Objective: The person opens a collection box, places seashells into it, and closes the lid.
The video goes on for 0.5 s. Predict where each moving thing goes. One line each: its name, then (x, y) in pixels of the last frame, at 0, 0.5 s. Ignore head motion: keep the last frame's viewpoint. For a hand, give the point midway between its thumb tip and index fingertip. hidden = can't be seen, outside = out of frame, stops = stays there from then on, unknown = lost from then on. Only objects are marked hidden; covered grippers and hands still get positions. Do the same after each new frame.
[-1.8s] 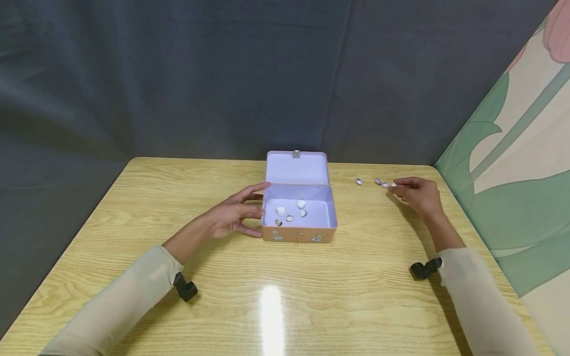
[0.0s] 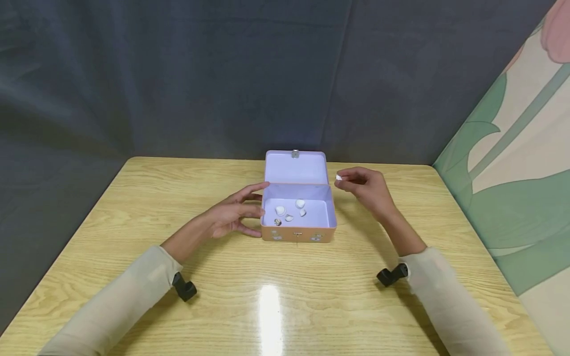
small white seashell: (338, 178) (326, 177)
right hand: (344, 179) (332, 180)

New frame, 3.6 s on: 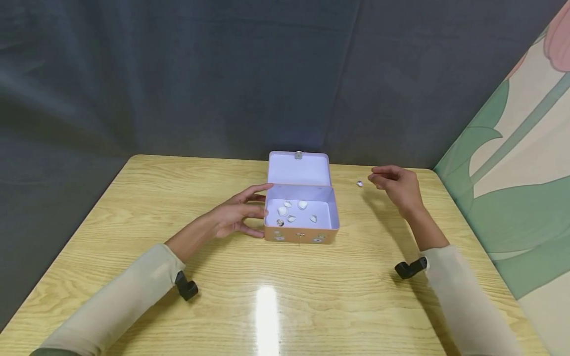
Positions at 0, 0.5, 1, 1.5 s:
right hand: (378, 173) (391, 179) (391, 186) (390, 188)

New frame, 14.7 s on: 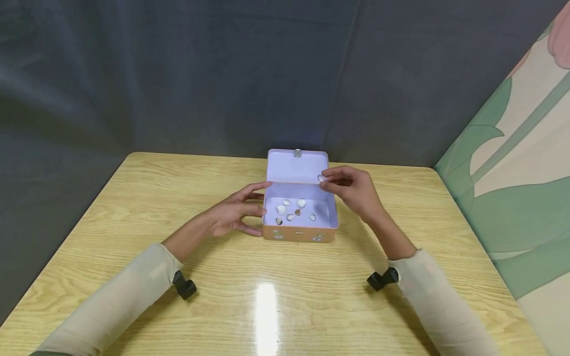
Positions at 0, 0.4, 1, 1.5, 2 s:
purple-tinted seashell: (322, 178) (313, 181) (301, 185) (290, 211) (290, 211)
right hand: (329, 181) (318, 183) (306, 188) (308, 187) (334, 175)

